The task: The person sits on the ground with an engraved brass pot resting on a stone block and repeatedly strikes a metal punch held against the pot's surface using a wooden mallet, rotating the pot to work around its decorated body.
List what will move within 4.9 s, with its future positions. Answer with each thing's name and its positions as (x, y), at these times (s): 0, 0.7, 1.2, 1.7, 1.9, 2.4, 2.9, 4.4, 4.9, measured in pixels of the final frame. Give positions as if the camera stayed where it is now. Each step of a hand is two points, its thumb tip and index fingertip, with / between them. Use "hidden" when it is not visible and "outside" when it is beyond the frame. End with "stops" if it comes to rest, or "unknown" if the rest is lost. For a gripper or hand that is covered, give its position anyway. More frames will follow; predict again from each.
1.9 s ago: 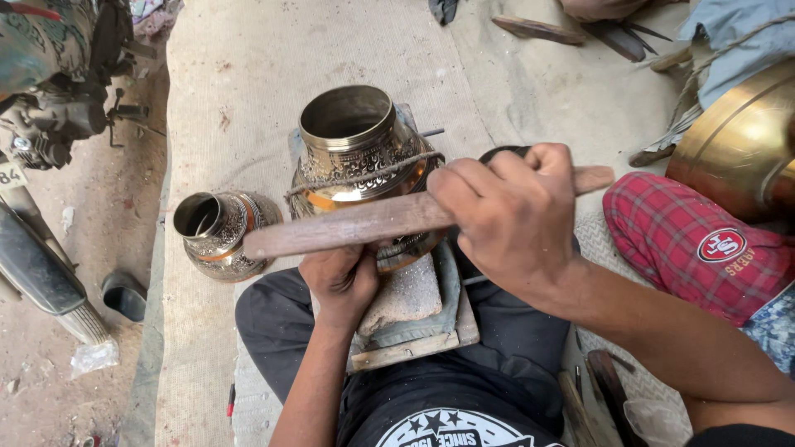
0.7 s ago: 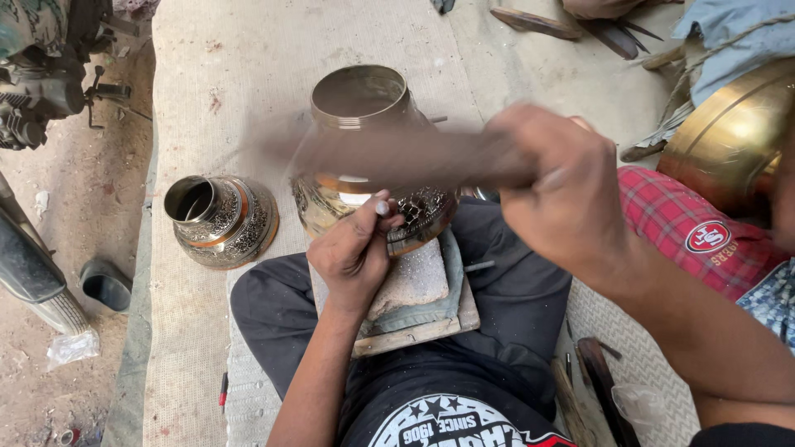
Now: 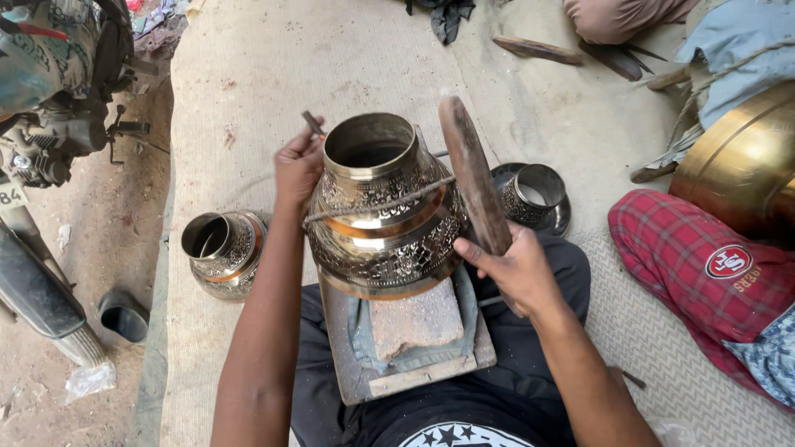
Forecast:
wooden stick mallet: (479, 189) (517, 215) (581, 228) (499, 240) (504, 243) (542, 236) (532, 240) (499, 240) (494, 221)
metal punch: (316, 127) (260, 194) (448, 235) (444, 243) (446, 241) (452, 241) (456, 241) (425, 218) (429, 224)
left hand: (331, 125)/(320, 93) (279, 201)/(262, 175) (409, 254)/(459, 221) (401, 254)/(450, 228) (403, 253)/(446, 231) (414, 252)/(457, 231) (422, 254)/(463, 232) (403, 240)/(430, 201) (407, 244)/(439, 216)
right hand: (463, 245)/(471, 237) (499, 235)/(494, 225) (528, 270)/(550, 244) (521, 264)/(535, 234) (517, 267)/(533, 240) (516, 258)/(528, 239) (517, 273)/(528, 247) (528, 274)/(528, 249) (539, 225)/(537, 199)

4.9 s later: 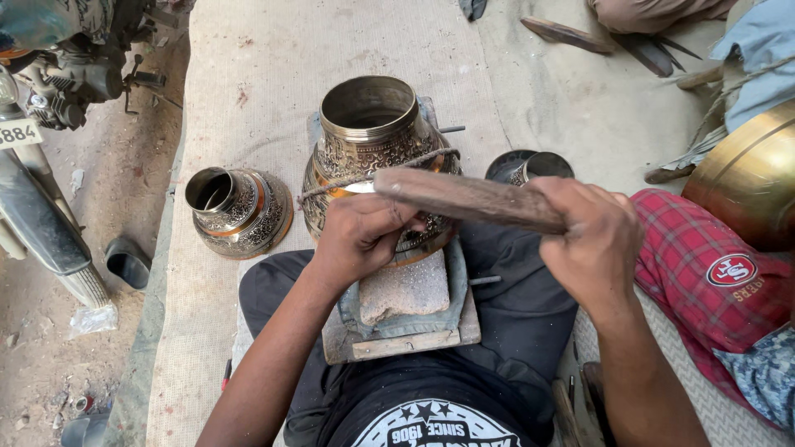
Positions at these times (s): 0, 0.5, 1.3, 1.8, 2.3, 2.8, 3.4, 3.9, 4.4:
wooden stick mallet: (491, 202) (497, 157) (480, 190) (489, 167) (487, 156) (569, 135) (574, 160) (528, 140) (609, 90)
metal punch: (425, 198) (428, 204) (440, 200) (448, 197) (450, 195) (449, 198) (442, 198) (418, 195) (407, 193)
left hand: (402, 217)/(434, 190) (401, 217)/(429, 190) (405, 215)/(439, 196) (407, 220)/(448, 184) (410, 219)/(449, 190) (406, 218)/(453, 183) (397, 220)/(442, 183) (392, 216)/(419, 174) (389, 215)/(407, 175)
right hand: (535, 211)/(535, 185) (527, 190)/(531, 167) (527, 197)/(527, 180) (529, 189)/(532, 166) (522, 188)/(528, 165) (534, 211)/(534, 186) (533, 229)/(540, 210) (559, 187)/(568, 156) (552, 167)/(546, 120)

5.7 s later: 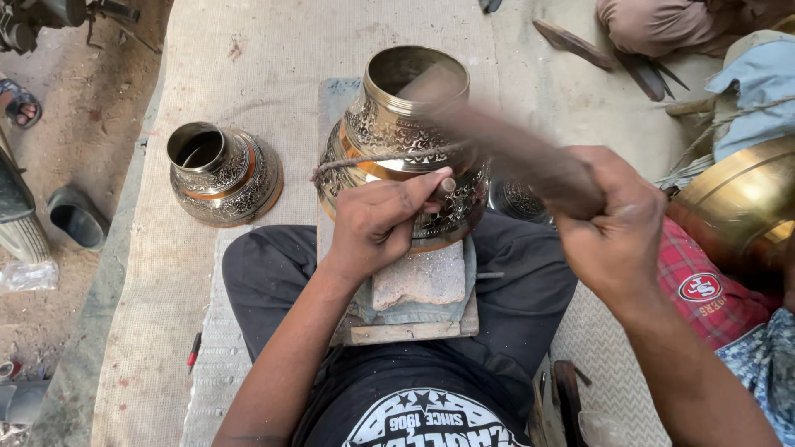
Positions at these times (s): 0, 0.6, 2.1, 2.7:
wooden stick mallet: (522, 151) (546, 127) (619, 117) (605, 180)
right hand: (561, 198)/(559, 156) (565, 168)/(558, 134) (556, 181)/(569, 149) (568, 224)/(574, 199)

